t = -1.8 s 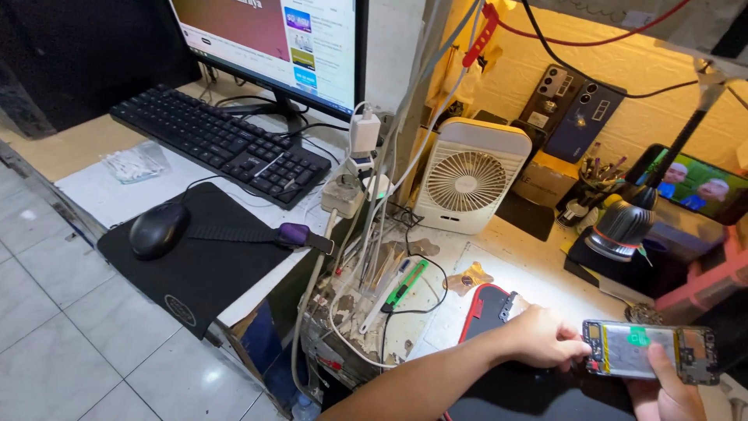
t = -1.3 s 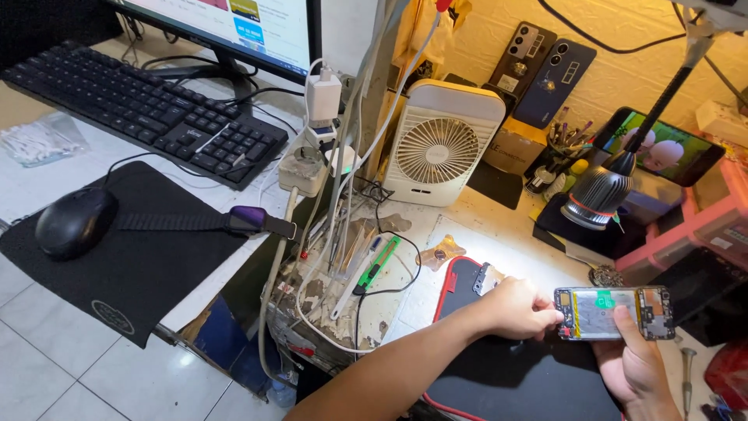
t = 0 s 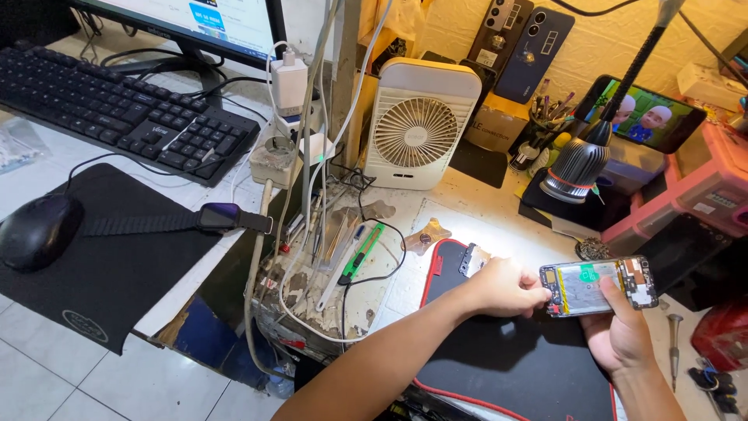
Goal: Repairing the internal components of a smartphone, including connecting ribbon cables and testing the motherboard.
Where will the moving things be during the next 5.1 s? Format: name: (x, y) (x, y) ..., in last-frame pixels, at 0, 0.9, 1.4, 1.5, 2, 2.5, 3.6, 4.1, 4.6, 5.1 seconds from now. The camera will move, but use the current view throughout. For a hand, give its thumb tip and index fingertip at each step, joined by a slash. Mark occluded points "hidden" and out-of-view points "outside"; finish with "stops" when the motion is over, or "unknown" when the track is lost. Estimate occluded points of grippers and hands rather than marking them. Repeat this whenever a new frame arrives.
opened smartphone with exposed battery: (596, 287) (600, 288) (601, 297) (595, 290) (545, 284) (571, 291) (578, 300) stops
white USB charging cable: (318, 334) (328, 336) (341, 345) (343, 347) (358, 357) (440, 295) (446, 289) stops
left hand: (548, 295)/(532, 313) (550, 298)/(538, 314) (560, 303)/(579, 297) (562, 298)/(579, 292) (510, 280)/(521, 275) (548, 292)/(568, 284) (547, 295)/(568, 295) stops
right hand: (602, 280)/(595, 267) (601, 284)/(604, 264) (598, 303)/(587, 281) (594, 297)/(586, 271) (595, 295)/(587, 282) (605, 300)/(598, 293) (602, 308)/(593, 304) stops

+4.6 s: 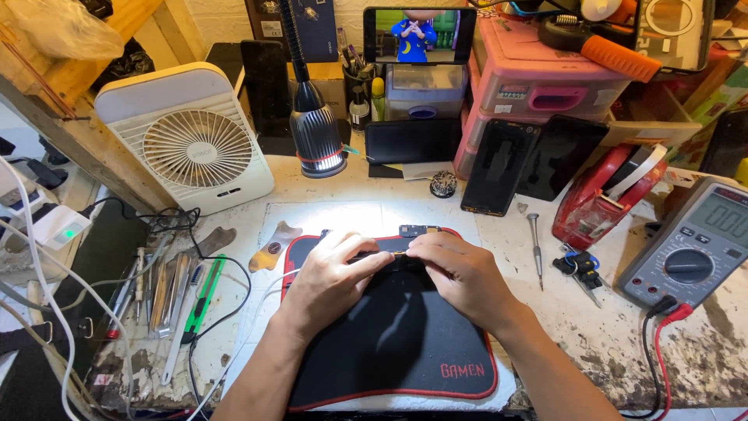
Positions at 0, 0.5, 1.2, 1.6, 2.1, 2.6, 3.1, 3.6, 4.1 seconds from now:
white USB charging cable: (258, 309) (260, 308) (260, 301) (264, 299) (268, 294) (269, 294) (269, 294) (267, 293) (261, 297)
right hand: (425, 257)/(408, 256) (423, 258)/(407, 258) (423, 261)/(409, 257) (414, 258)/(402, 257) (424, 256)/(419, 237) (421, 260)/(420, 234) (421, 259)/(420, 236) (420, 257)/(419, 237) (418, 248)/(410, 232)

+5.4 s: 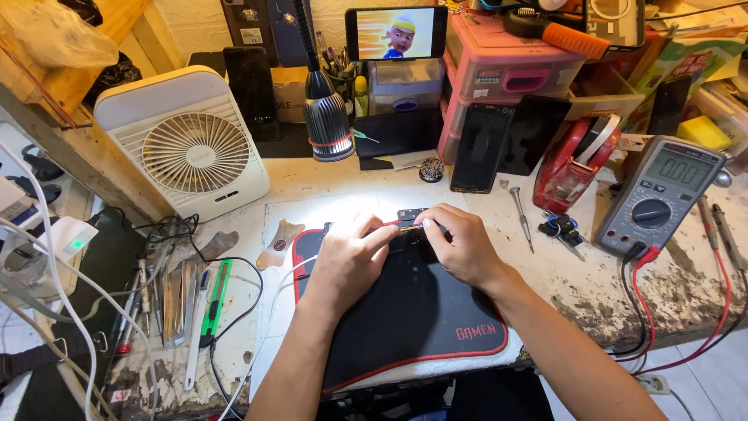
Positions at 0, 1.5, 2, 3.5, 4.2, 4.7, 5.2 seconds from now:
opened smartphone with exposed battery: (406, 234) (407, 234) (406, 235) (400, 230) (416, 229) (424, 220) (424, 212)
white USB charging cable: (283, 281) (283, 282) (283, 282) (213, 420) (217, 420) outside (321, 324)
left hand: (385, 240)/(399, 233) (385, 241)/(398, 234) (387, 241)/(399, 234) (341, 222)/(349, 221) (367, 248)/(372, 252) (371, 262)/(371, 269) (394, 290)/(401, 291)
right hand: (427, 219)/(416, 225) (425, 220)/(415, 229) (426, 220)/(415, 229) (435, 195)/(424, 202) (451, 186)/(441, 197) (465, 181)/(453, 192) (467, 179)/(453, 189)

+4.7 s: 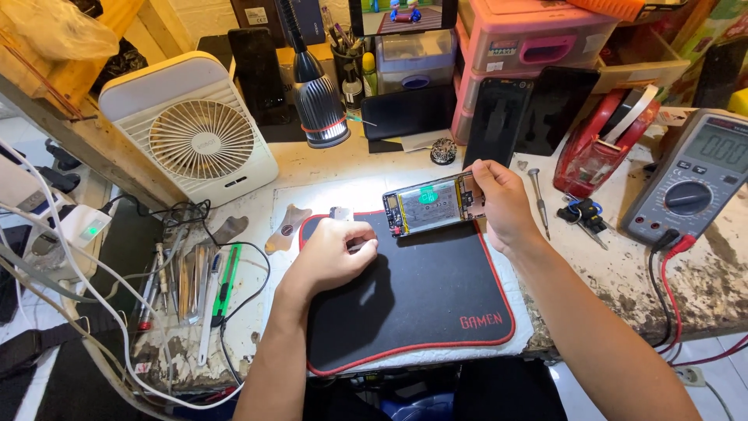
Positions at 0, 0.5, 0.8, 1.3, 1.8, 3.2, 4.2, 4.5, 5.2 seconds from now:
opened smartphone with exposed battery: (432, 205) (433, 197) (435, 196) (424, 206) (418, 206) (406, 235) (408, 251) stops
white USB charging cable: (216, 401) (317, 309) (318, 312) (331, 307) stops
black power lead with red and black probes: (238, 308) (238, 308) (238, 308) (238, 308) (238, 308) (238, 308) (223, 351) (224, 366) (171, 348)
left hand: (375, 248)/(376, 254) (395, 277)/(403, 278) (389, 296)/(404, 282) (358, 213)/(369, 203) (374, 226)/(378, 200) (355, 213)/(357, 221) (223, 371)/(220, 368) (235, 384)/(231, 401) (126, 334)/(127, 337)
right hand: (476, 163)/(463, 175) (478, 161)/(464, 172) (482, 160)/(466, 169) (469, 168)/(455, 177) (464, 169)/(448, 178) (408, 264)/(394, 210) (410, 279)/(398, 250) (406, 273)/(397, 250) (410, 250)/(400, 235)

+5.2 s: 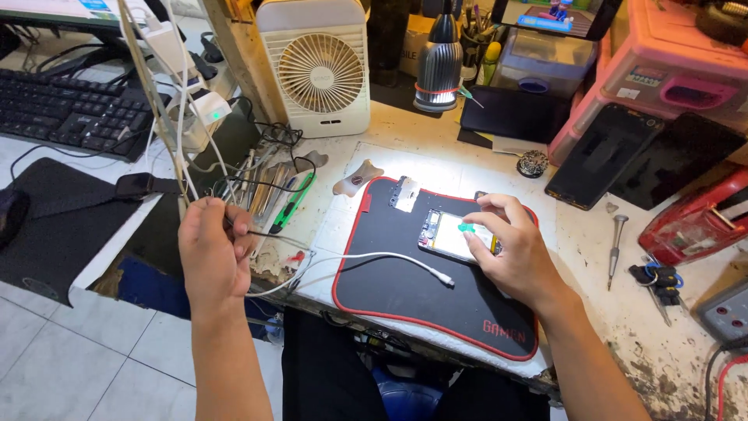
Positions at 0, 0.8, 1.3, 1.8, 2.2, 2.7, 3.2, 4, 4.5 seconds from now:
black power lead with red and black probes: (243, 232) (353, 259) (407, 262) (426, 231) (395, 231) (412, 251) (414, 264) (411, 272) (412, 272)
left hand: (219, 203)/(220, 206) (317, 229)/(317, 237) (414, 238)/(398, 216) (435, 204)/(433, 190) (430, 188)/(426, 181) (419, 198)/(433, 193) (416, 214)/(415, 220) (422, 219)/(415, 222) (425, 220)/(418, 223)
right hand: (469, 238)/(465, 221) (401, 243)/(394, 233) (444, 236)/(430, 223) (452, 230)/(442, 205) (465, 220)/(454, 201) (464, 217)/(453, 201) (454, 233)/(448, 223) (449, 223)/(442, 222) (445, 219)/(437, 218)

